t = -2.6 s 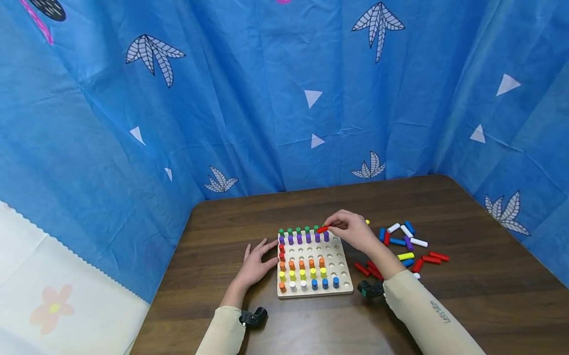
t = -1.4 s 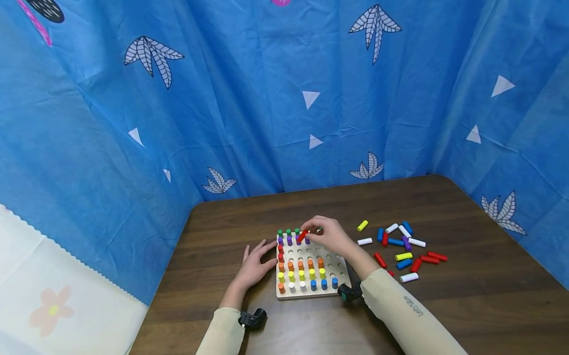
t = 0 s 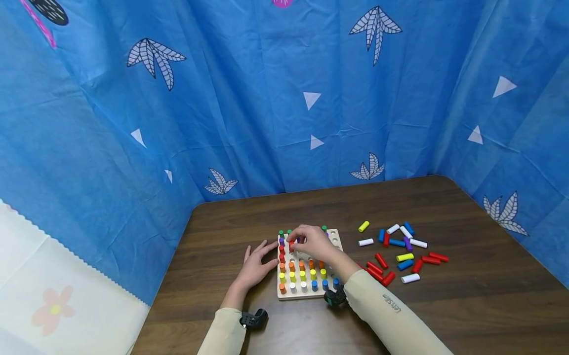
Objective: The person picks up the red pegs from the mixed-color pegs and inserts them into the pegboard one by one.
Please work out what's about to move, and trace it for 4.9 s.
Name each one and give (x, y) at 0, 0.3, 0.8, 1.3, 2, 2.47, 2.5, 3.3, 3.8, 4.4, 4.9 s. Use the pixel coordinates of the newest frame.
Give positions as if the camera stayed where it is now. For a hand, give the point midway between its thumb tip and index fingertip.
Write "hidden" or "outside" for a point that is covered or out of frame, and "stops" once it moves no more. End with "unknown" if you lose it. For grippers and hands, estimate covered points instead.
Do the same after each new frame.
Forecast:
right hand: (288, 246) (288, 248) (288, 249) (289, 247) (293, 242) (304, 240) (305, 240) (334, 236) (352, 238) (366, 241) (376, 245)

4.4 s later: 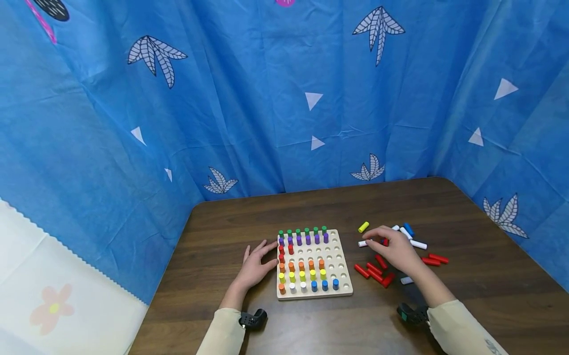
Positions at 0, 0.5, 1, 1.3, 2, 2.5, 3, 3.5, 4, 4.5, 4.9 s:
short red peg: (388, 280) (388, 280) (388, 280) (388, 280) (388, 280) (388, 280) (389, 280) (389, 281) (393, 283) (402, 291) (402, 291)
right hand: (367, 242) (377, 246) (385, 254) (385, 256) (382, 261) (382, 262) (381, 263) (379, 265) (382, 264) (385, 258) (385, 253)

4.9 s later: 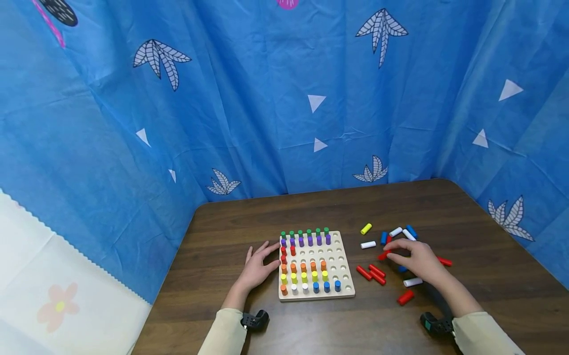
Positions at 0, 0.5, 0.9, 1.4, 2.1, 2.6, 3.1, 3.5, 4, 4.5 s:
red peg: (384, 254) (381, 247) (373, 242) (364, 242) (342, 236) (321, 238) (310, 240) (304, 242) (297, 250) (294, 255)
right hand: (388, 255) (385, 245) (377, 240) (367, 238) (341, 233) (318, 234) (306, 238) (301, 242) (293, 251) (289, 256)

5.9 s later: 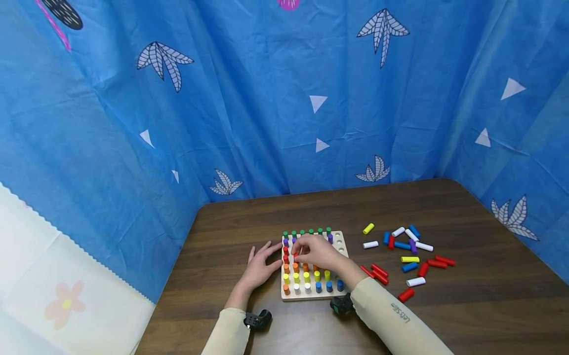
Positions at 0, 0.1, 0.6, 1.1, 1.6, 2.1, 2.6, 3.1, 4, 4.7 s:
right hand: (293, 260) (293, 260) (295, 256) (302, 251) (322, 248) (346, 248) (369, 251) (383, 257) (383, 268) (384, 273)

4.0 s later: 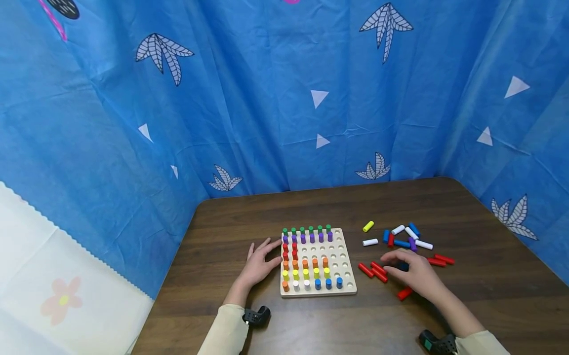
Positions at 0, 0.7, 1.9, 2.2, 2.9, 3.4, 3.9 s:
red peg: (379, 268) (378, 267) (381, 259) (381, 254) (374, 244) (367, 240) (358, 238)
right hand: (383, 266) (384, 271) (386, 262) (387, 258) (381, 248) (372, 243) (363, 241)

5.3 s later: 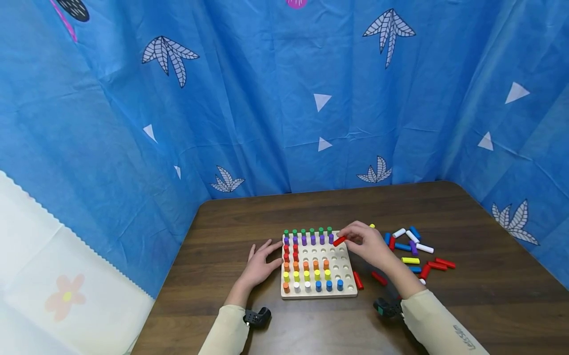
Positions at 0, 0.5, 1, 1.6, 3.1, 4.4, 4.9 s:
red peg: (340, 241) (327, 239) (316, 240) (308, 243) (305, 247) stops
right hand: (341, 242) (327, 240) (315, 240) (306, 243) (302, 249) (324, 246) (342, 245)

